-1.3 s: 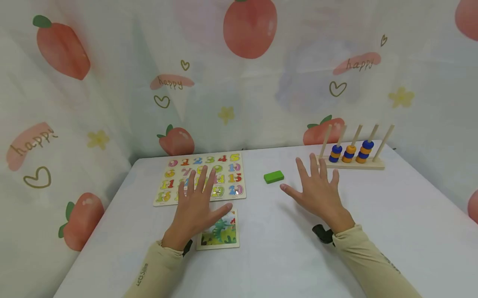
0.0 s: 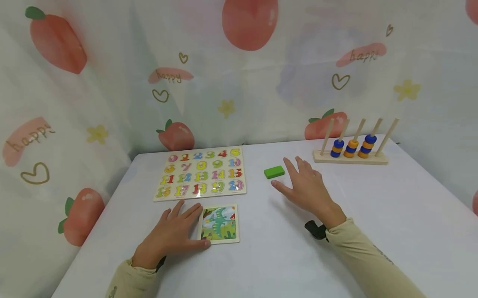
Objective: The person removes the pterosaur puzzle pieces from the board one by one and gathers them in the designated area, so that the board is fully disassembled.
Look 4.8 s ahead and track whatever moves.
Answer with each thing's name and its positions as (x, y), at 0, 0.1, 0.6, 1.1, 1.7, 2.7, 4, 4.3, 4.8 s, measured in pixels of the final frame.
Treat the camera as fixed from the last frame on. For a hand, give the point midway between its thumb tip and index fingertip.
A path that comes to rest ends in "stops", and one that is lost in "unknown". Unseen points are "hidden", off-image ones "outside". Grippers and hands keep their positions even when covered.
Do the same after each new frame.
right hand: (288, 172) (283, 174) (254, 189) (236, 207) (216, 214) (214, 218) (212, 216) (211, 215) (213, 210)

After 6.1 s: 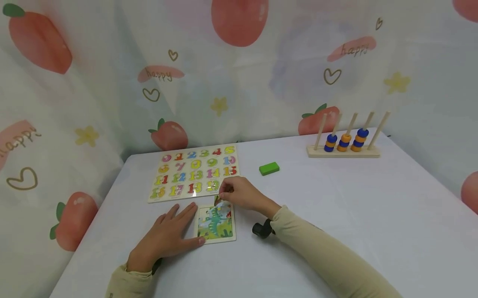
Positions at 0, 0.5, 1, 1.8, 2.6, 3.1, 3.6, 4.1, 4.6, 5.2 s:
green and brown corner jigsaw piece: (217, 201) (230, 197) (247, 193) (281, 178) (323, 175) (335, 172) stops
right hand: (229, 195) (241, 191) (258, 187) (290, 172) (331, 168) (344, 166) (341, 165) (341, 164) (339, 158) (314, 162)

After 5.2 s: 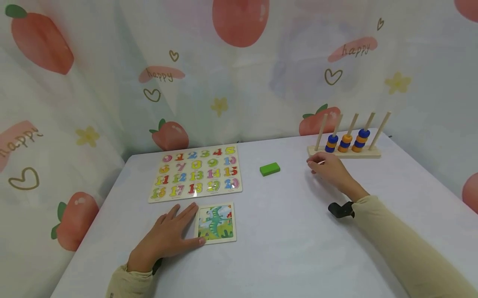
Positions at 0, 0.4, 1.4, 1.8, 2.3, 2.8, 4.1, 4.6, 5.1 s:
right hand: (315, 162) (298, 167) (255, 184) (239, 194) (225, 207) (219, 214) (222, 210) (221, 205) (228, 201)

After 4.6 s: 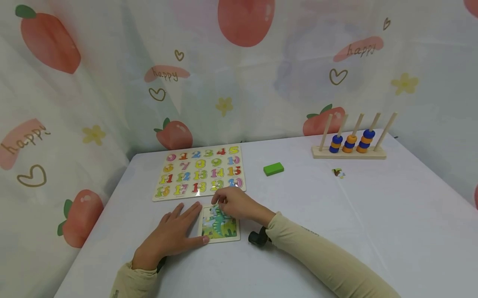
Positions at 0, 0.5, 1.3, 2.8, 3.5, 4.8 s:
teal and white jigsaw piece: (218, 209) (221, 203) (248, 194) (299, 167) (325, 162) (352, 171)
right hand: (225, 204) (232, 200) (259, 191) (310, 162) (336, 157) (365, 166)

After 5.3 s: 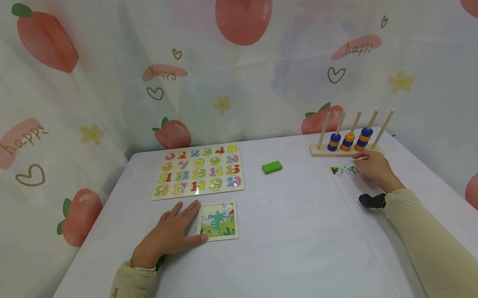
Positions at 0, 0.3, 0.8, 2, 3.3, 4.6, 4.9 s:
right hand: (363, 160) (359, 159) (340, 158) (295, 168) (249, 195) (234, 215) (233, 215)

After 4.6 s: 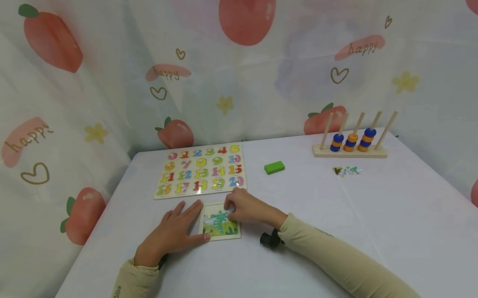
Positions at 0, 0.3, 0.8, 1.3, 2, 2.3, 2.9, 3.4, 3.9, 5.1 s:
pale blue and red corner jigsaw piece: (231, 208) (231, 207) (229, 207) (229, 206) (249, 194) (258, 189) (274, 177) (293, 167) (314, 164) (363, 164)
right hand: (236, 215) (235, 215) (236, 204) (239, 202) (261, 190) (269, 184) (284, 172) (303, 161) (324, 157) (373, 158)

